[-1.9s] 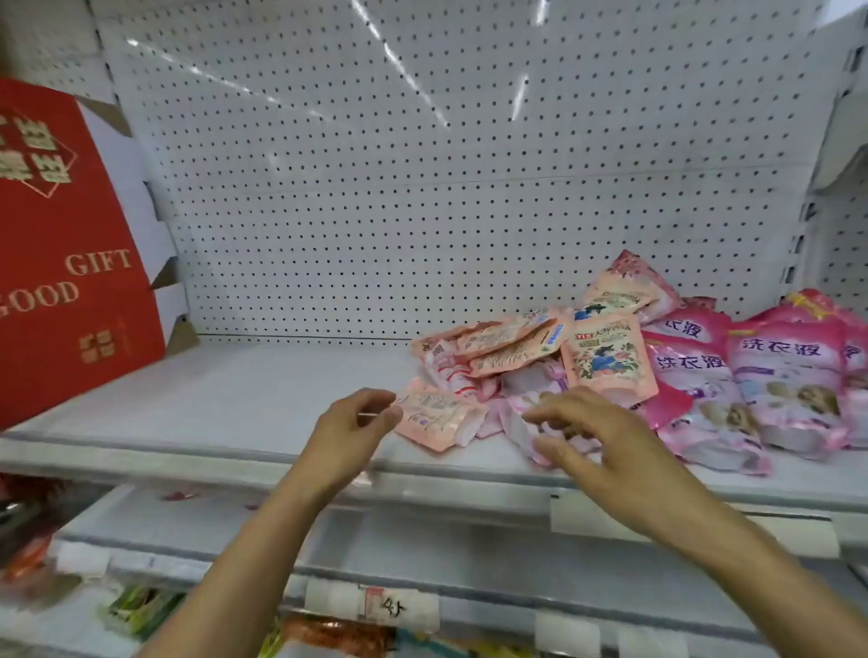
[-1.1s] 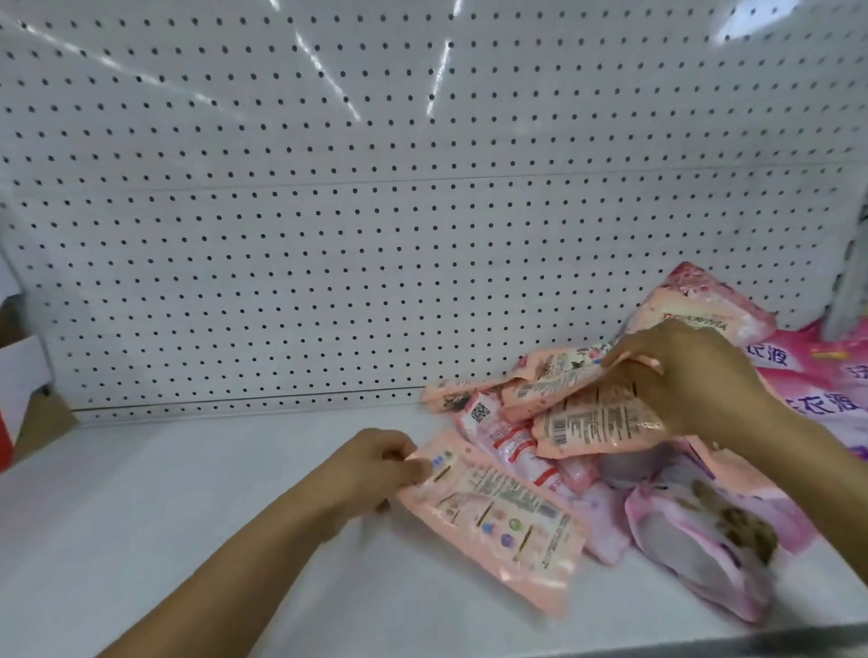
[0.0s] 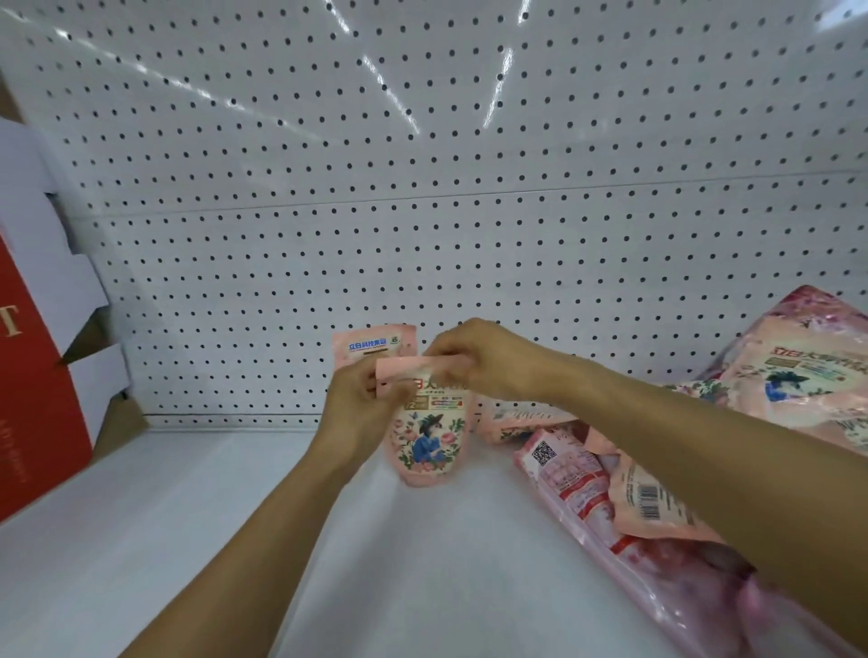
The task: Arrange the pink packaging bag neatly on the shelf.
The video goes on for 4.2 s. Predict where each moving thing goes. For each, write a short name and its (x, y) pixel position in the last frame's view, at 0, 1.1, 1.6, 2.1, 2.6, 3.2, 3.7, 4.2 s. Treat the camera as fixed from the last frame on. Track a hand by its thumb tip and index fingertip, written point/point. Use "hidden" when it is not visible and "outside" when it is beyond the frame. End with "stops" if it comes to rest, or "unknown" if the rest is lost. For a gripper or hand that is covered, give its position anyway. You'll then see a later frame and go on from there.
small peach pouch: (427, 418) (402, 416) stops
small peach pouch: hidden (672, 416) (674, 416) (673, 361) (357, 467) (352, 482) stops
small peach pouch: (658, 505) (658, 505) (658, 505) (714, 498) (592, 437) (436, 435) (436, 417) (436, 417)
pale pink floral pouch: (610, 529) (610, 529) (610, 529) (610, 529) (610, 529) (610, 529) (620, 535) (596, 493)
pale pink floral pouch: hidden hidden hidden hidden (716, 481) (716, 481) (670, 474) (686, 475)
left hand: (414, 387)/(416, 363) (536, 414)/(546, 407) (613, 414)/(576, 399) (580, 321)/(590, 331) (323, 380)/(338, 391) (308, 392)/(296, 356) (652, 627)/(665, 576) (637, 537)/(632, 533)
right hand: (434, 378)/(432, 375) (589, 364)/(568, 328) (795, 435)/(774, 414) (820, 464)/(801, 468) (611, 350)/(609, 358) (486, 368)/(468, 333) (760, 535)/(670, 494) (689, 451)/(665, 461)

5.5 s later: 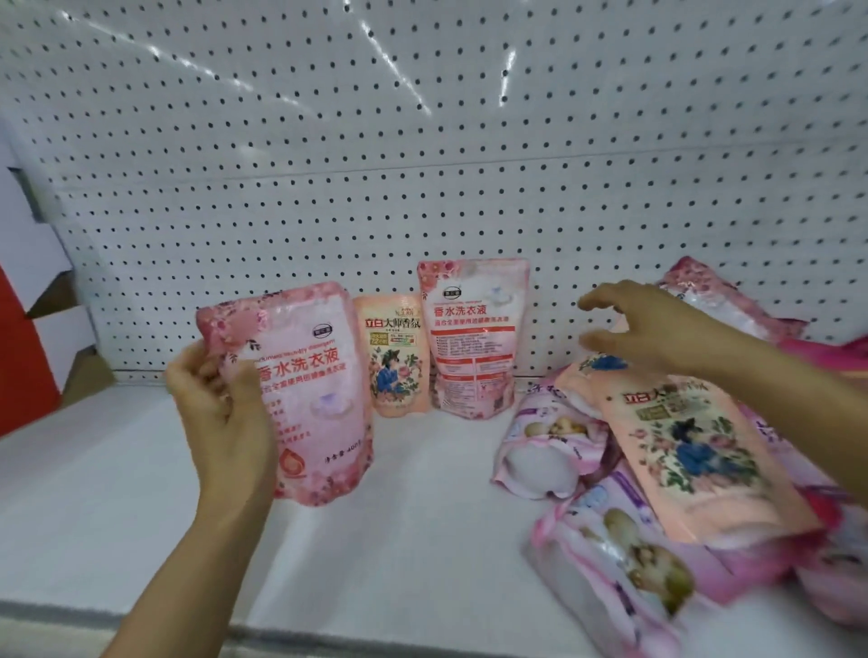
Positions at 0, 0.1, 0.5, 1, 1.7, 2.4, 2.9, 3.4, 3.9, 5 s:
small peach pouch: (698, 454) (698, 454) (712, 506) (800, 504) (827, 466) (587, 364) (425, 389) (433, 389) stops
small peach pouch: (594, 376) (594, 376) (594, 376) (594, 376) (616, 373) (357, 414) (199, 447) stops
pale pink floral pouch: (301, 393) (261, 313) stops
bright pink baby detergent pouch: (552, 437) (552, 437) (552, 437) (558, 434) (533, 461) (533, 461) (533, 461) (536, 446) (544, 432) (362, 410)
bright pink baby detergent pouch: (644, 559) (644, 559) (644, 559) (644, 559) (644, 559) (644, 559) (644, 559) (644, 559) (644, 559) (672, 539)
left hand: (240, 359)/(211, 341) (241, 384)/(182, 353) (549, 463)/(540, 425) (552, 460)/(557, 466) (637, 361)/(597, 347) (332, 383)/(331, 396) (162, 427)/(166, 446) (527, 474)/(522, 438) (526, 475)/(515, 506) (362, 353)/(345, 333)
right hand: (578, 339)/(578, 303) (622, 365)/(628, 322) (684, 419)/(694, 364) (779, 390)/(773, 383) (798, 381)/(808, 378) (577, 261)/(582, 264) (436, 335)/(442, 332) (568, 395)/(583, 382) (576, 353)/(580, 361) (692, 467)/(726, 459)

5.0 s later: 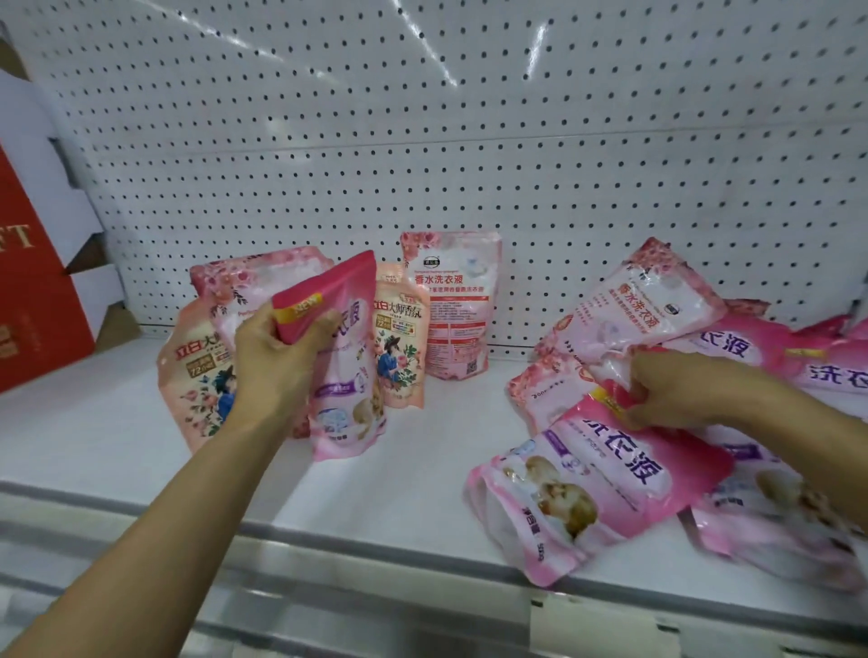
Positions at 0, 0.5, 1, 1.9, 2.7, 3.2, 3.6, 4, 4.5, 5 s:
pale pink floral pouch: (637, 309) (637, 309) (637, 309) (614, 302) (570, 309) (548, 302) (550, 291) stops
pale pink floral pouch: (549, 389) (549, 389) (549, 389) (594, 467) (581, 473) (587, 477) (571, 473) (609, 397) (417, 376) (412, 380)
bright pink baby detergent pouch: (339, 360) (329, 360) (307, 370) stops
bright pink baby detergent pouch: (597, 482) (518, 409) (391, 359) (405, 353) (405, 353) (405, 353) (405, 353) (405, 353) hidden hidden
bright pink baby detergent pouch: (773, 499) (773, 499) (773, 499) (773, 499) (773, 499) (773, 499) (773, 499) (773, 499) (743, 464) (679, 427)
left hand: (331, 306)/(319, 289) (287, 301)/(295, 305) (266, 306)/(251, 279) (632, 431)/(564, 354) (594, 471)/(552, 415) (578, 510)/(565, 449) (597, 505)/(575, 456) (571, 365)/(555, 380) (360, 320)/(373, 346) (377, 347)/(363, 324)
right hand: (621, 421)/(647, 415) (500, 284)/(517, 286) (373, 267)/(365, 263) (659, 271)/(634, 266) (590, 228)/(568, 224) (575, 294)/(557, 258) (646, 505)/(576, 475) (654, 336)/(651, 360) (705, 388)/(706, 363) (621, 319)/(639, 317)

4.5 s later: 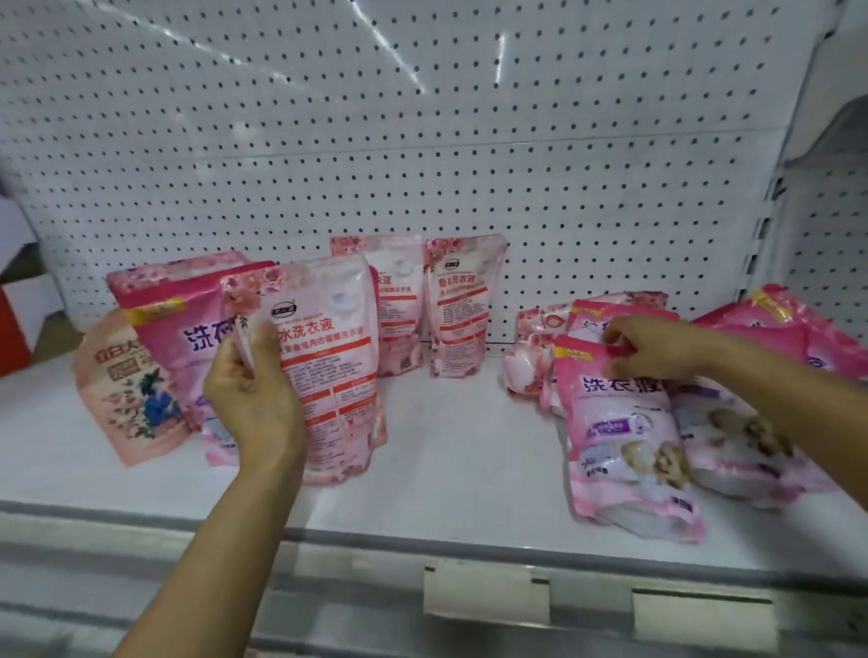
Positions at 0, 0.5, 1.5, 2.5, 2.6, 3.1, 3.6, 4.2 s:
pale pink floral pouch: (323, 369) (315, 374) (353, 357) stops
pale pink floral pouch: (526, 369) (526, 369) (526, 369) (526, 369) (526, 369) (526, 369) (507, 430) (523, 409)
bright pink baby detergent pouch: (627, 437) (519, 401) (496, 275) stops
bright pink baby detergent pouch: (597, 323) (597, 323) (597, 370) (501, 366) (466, 360) (455, 367) (411, 368) (406, 371)
left hand: (263, 319)/(281, 344) (283, 344)/(271, 323) (488, 376)/(482, 317) (464, 304)/(473, 313) (423, 305)/(436, 323) (445, 327)/(421, 318) (396, 324)/(367, 314) (556, 427)/(540, 385)
right hand: (600, 372)/(605, 349) (504, 311)/(517, 308) (629, 317)/(634, 300) (556, 247)/(544, 254) (572, 271)/(560, 273) (611, 362)/(583, 323) (577, 409)/(569, 418) (585, 354)/(596, 352)

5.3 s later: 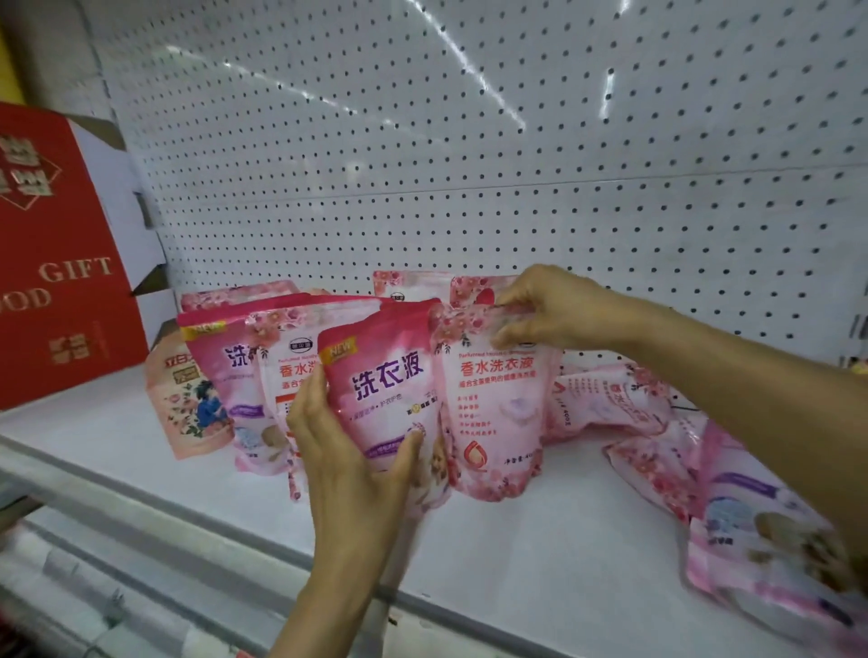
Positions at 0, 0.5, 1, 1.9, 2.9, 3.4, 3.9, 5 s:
pale pink floral pouch: (495, 404) (493, 318) stops
pale pink floral pouch: (608, 402) (608, 400) (607, 400) (604, 347) (636, 294) stops
pale pink floral pouch: (658, 469) (658, 469) (658, 469) (658, 469) (658, 469) (658, 469) (658, 469) (690, 464)
bright pink baby detergent pouch: (391, 404) (373, 388) (372, 390) (383, 391) (394, 405) stops
bright pink baby detergent pouch: (773, 536) (773, 536) (773, 536) (773, 536) (645, 447) (536, 424) (519, 425) (556, 455)
bright pink baby detergent pouch: hidden hidden hidden hidden outside (838, 466) (734, 392) (627, 307)
left hand: (419, 436)/(314, 362) (511, 386)/(500, 280) (510, 383)/(495, 294) (543, 367)/(518, 289) (604, 394)/(611, 420) (508, 390)/(507, 417) (464, 391)/(487, 437) (508, 408)/(429, 370)
right hand: (485, 349)/(503, 352) (650, 374)/(668, 374) (656, 397)/(660, 402) (613, 283)/(604, 251) (712, 303)/(704, 318) outside (707, 288)/(737, 303) (759, 446)/(793, 438)

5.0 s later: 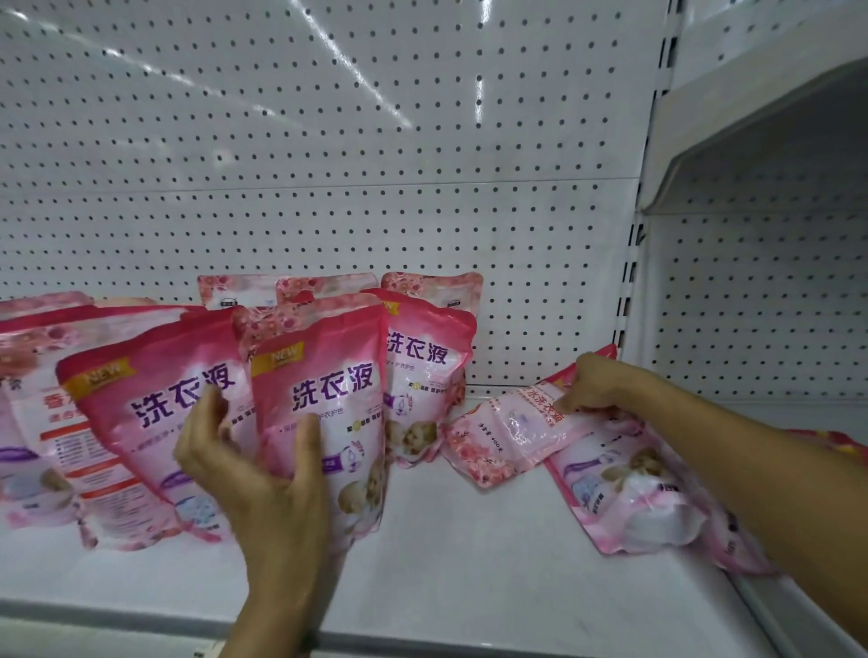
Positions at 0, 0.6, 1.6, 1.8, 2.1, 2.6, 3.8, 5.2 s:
pale pink floral pouch: (515, 434) (526, 425) (448, 421) (442, 422) (441, 423) (444, 424) (437, 425) (437, 425)
bright pink baby detergent pouch: (627, 488) (627, 488) (604, 479) (589, 480) (588, 458) (522, 366) (513, 366) (513, 366)
bright pink baby detergent pouch: (588, 372) (588, 372) (588, 372) (588, 372) (588, 372) (588, 372) (632, 433) (518, 365)
bright pink baby detergent pouch: (735, 536) (735, 536) (735, 536) (735, 536) (735, 536) (735, 536) (735, 536) (613, 469)
left hand: (310, 411)/(221, 382) (554, 478)/(536, 400) (417, 358)/(363, 304) (430, 334)/(414, 292) (432, 336)/(418, 300) (429, 347)/(419, 306) (619, 387)/(619, 395) (609, 414)/(595, 413)
right hand: (555, 412)/(579, 401) (563, 419)/(579, 412) (573, 418)/(588, 397) (572, 421)/(590, 401) (566, 370)/(568, 375) (545, 337)/(550, 344) (695, 447)/(683, 419) (696, 347)/(674, 356)

